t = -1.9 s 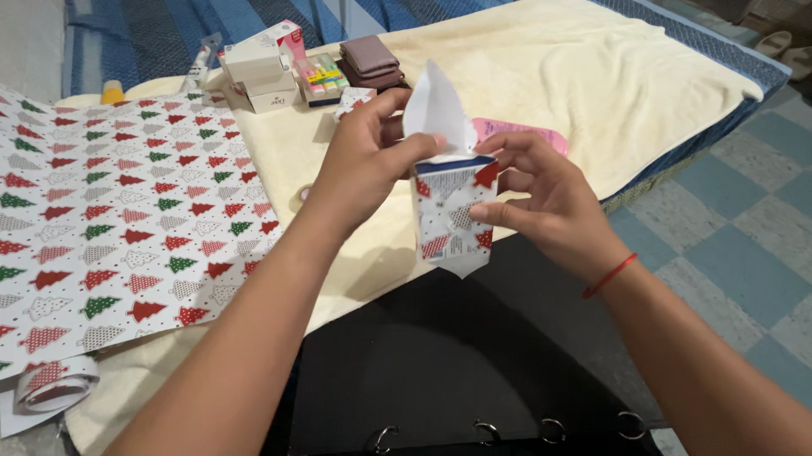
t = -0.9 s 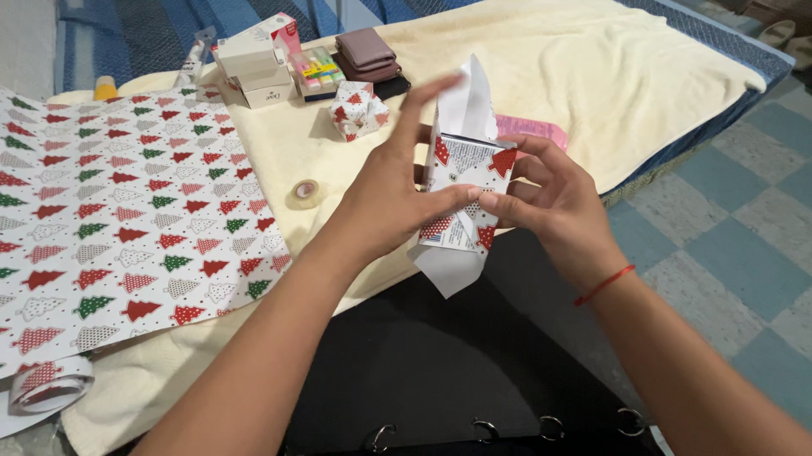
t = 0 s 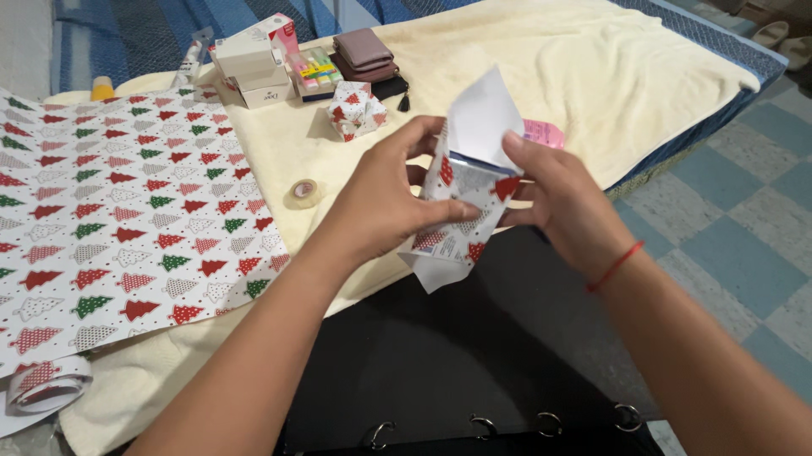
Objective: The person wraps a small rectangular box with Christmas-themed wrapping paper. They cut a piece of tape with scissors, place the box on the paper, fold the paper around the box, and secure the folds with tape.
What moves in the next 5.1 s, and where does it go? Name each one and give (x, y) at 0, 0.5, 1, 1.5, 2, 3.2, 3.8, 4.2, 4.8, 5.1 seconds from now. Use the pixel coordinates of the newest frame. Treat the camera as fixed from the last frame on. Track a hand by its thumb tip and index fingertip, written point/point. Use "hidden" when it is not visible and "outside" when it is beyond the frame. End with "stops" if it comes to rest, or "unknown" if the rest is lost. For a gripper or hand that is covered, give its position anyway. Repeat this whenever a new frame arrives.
small box partly wrapped in Christmas paper: (462, 205) (455, 209) (458, 210) (459, 213) (461, 212) (468, 220) (474, 224) (475, 229) (481, 233) (476, 247)
left hand: (478, 216)/(459, 125) (466, 221)/(456, 151) (465, 223)/(454, 160) (467, 219)/(446, 159) (464, 202)/(446, 153) (465, 178)/(468, 160) (438, 154)/(452, 133) (439, 155)/(452, 131) (440, 165)/(471, 151) (437, 184)/(476, 160)
right hand: (507, 151)/(495, 152) (489, 196)/(486, 136) (490, 203)/(497, 152) (490, 204)/(500, 146) (489, 206)/(501, 151) (493, 207)/(520, 144) (505, 208)/(501, 144) (509, 213)/(503, 153) (513, 214)/(499, 154) (502, 230)/(494, 174)

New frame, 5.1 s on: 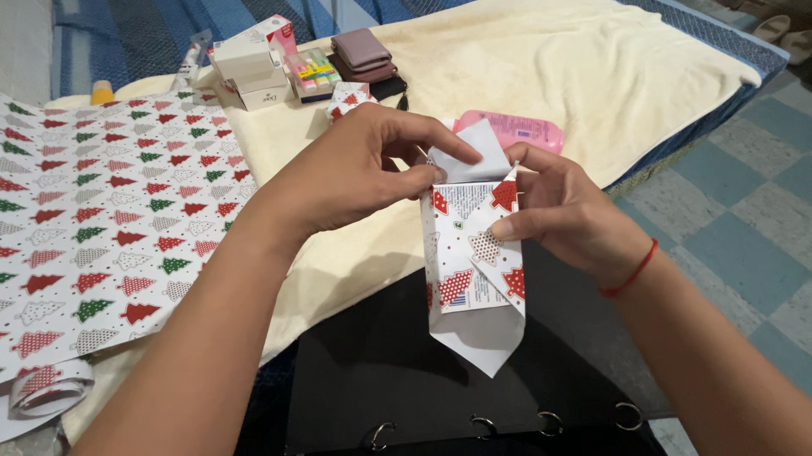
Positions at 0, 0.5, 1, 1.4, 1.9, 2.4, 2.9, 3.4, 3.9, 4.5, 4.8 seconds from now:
small box partly wrapped in Christmas paper: (475, 246) (472, 241) (471, 241) (476, 229) (477, 230) (476, 237) (470, 236) (466, 241) (464, 242) (470, 226) (471, 219)
left hand: (434, 182)/(474, 158) (444, 180)/(451, 147) (433, 161)/(454, 133) (443, 154)/(457, 75) (434, 143)/(448, 111) (436, 156)/(445, 147) (428, 161)/(432, 160) (430, 171)/(429, 170) (436, 171)/(428, 173) (444, 189)/(445, 147) (449, 189)/(450, 145)
right hand: (501, 228)/(492, 171) (500, 225)/(495, 169) (497, 225)/(490, 165) (507, 211)/(498, 152) (510, 215)/(500, 150) (506, 218)/(482, 156) (500, 216)/(473, 162) (493, 222)/(469, 173) (493, 225)/(471, 170) (501, 208)/(489, 150) (504, 204)/(492, 144)

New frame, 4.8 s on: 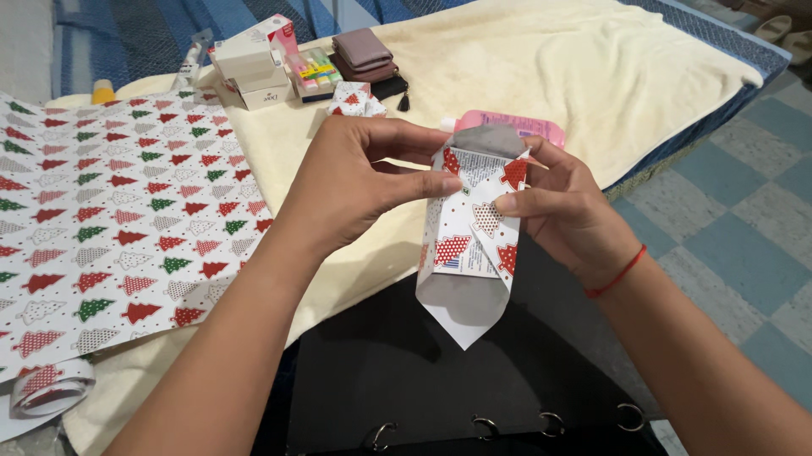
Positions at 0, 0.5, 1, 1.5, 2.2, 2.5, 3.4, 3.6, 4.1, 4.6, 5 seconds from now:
small box partly wrapped in Christmas paper: (472, 218) (471, 234) (464, 236) (461, 239) (471, 222) (466, 216) (453, 219) (452, 219) (460, 229) (467, 234) (469, 233)
left hand: (450, 187)/(451, 144) (430, 146)/(436, 153) (433, 161)/(431, 160) (431, 164)/(427, 160) (453, 185)/(446, 147) (460, 191)/(416, 60) (469, 194)/(466, 146) (468, 192)/(467, 145) (471, 198)/(466, 161) (473, 202)/(454, 170) (469, 198)/(455, 175)
right hand: (505, 203)/(493, 143) (503, 215)/(481, 161) (495, 217)/(475, 161) (492, 219)/(477, 162) (501, 203)/(498, 139) (502, 208)/(503, 141) (491, 149)/(471, 134) (492, 154)/(472, 142) (486, 169)/(469, 156) (471, 169)/(479, 163) (466, 166)/(474, 160)

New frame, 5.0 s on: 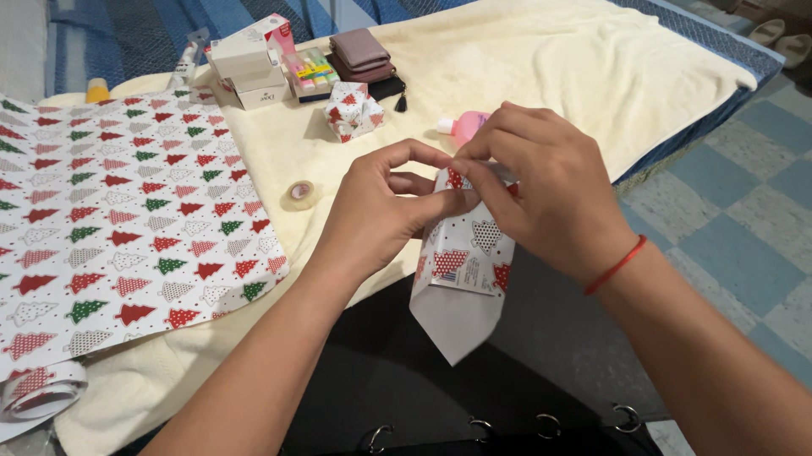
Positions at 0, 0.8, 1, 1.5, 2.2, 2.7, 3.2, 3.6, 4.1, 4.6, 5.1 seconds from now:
small box partly wrapped in Christmas paper: (468, 236) (470, 240) (469, 242) (471, 250) (466, 202) (474, 197) (459, 205) (456, 208) (454, 214) (450, 214) (446, 215)
left hand: (468, 201)/(454, 177) (467, 203)/(456, 181) (469, 205)/(458, 183) (470, 216)/(461, 195) (439, 172)/(420, 157) (446, 144)/(432, 150) (424, 113)/(413, 135) (414, 112)/(412, 119) (446, 144)/(451, 135) (425, 148)/(429, 118) (411, 146)/(421, 130)
right hand: (465, 168)/(473, 163) (484, 165)/(472, 147) (483, 169)/(477, 153) (477, 160)/(472, 151) (475, 188)/(485, 147) (478, 180)/(494, 132) (467, 198)/(482, 139) (461, 203)/(477, 142) (454, 212)/(476, 153) (447, 221)/(452, 152) (447, 223)/(447, 160)

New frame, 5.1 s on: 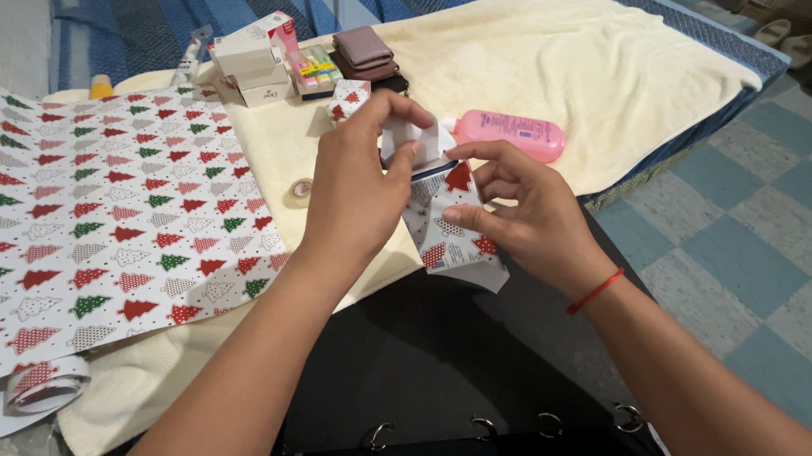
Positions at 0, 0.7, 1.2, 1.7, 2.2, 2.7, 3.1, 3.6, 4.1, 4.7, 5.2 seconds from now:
small box partly wrapped in Christmas paper: (448, 213) (456, 209) (454, 208) (453, 208) (449, 214) (441, 215) (448, 198) (445, 203) (451, 212) (449, 235) (446, 224)
left hand: (412, 144)/(423, 127) (444, 146)/(461, 121) (451, 152)/(463, 136) (457, 154)/(461, 144) (465, 157)/(455, 141) (462, 157)/(442, 130) (447, 165)/(439, 132) (442, 169)/(439, 135) (448, 178)/(441, 147) (447, 204)/(450, 139) (443, 185)/(448, 153)
right hand: (449, 221)/(449, 158) (459, 206)/(477, 148) (458, 203)/(484, 145) (456, 200)/(481, 147) (450, 204)/(474, 153) (449, 204)/(472, 151) (463, 183)/(485, 133) (459, 187)/(484, 136) (501, 153)/(494, 138) (495, 171)/(491, 169) (507, 157)/(500, 159)

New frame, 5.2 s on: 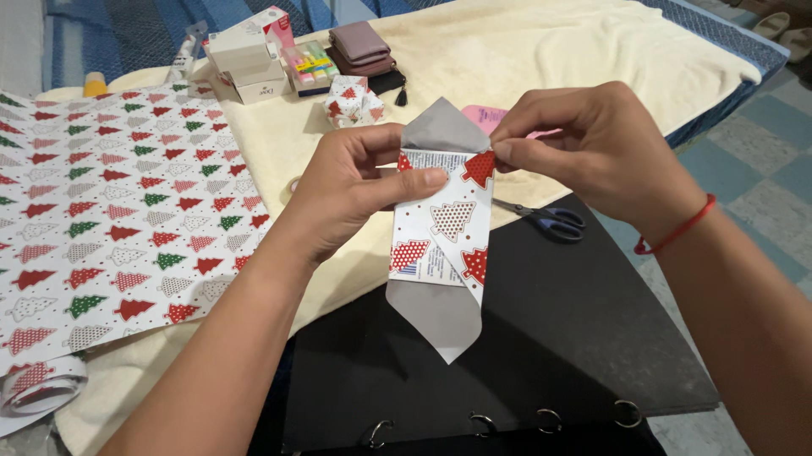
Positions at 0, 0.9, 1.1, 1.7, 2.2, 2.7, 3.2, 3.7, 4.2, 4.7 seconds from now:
left hand: (440, 182)/(445, 149) (445, 189)/(453, 148) (445, 188)/(453, 147) (442, 189)/(448, 151) (438, 189)/(445, 160) (438, 188)/(441, 165) (435, 185)/(438, 165) (436, 170)/(442, 151) (454, 171)/(458, 140) (441, 169)/(457, 141)
right hand: (505, 153)/(498, 155) (493, 146)/(500, 151) (491, 143)/(498, 148) (489, 144)/(495, 146) (490, 165)/(480, 150) (488, 169)/(491, 163) (494, 159)/(482, 157) (479, 183)/(481, 149) (476, 166)/(487, 134) (468, 169)/(470, 154)

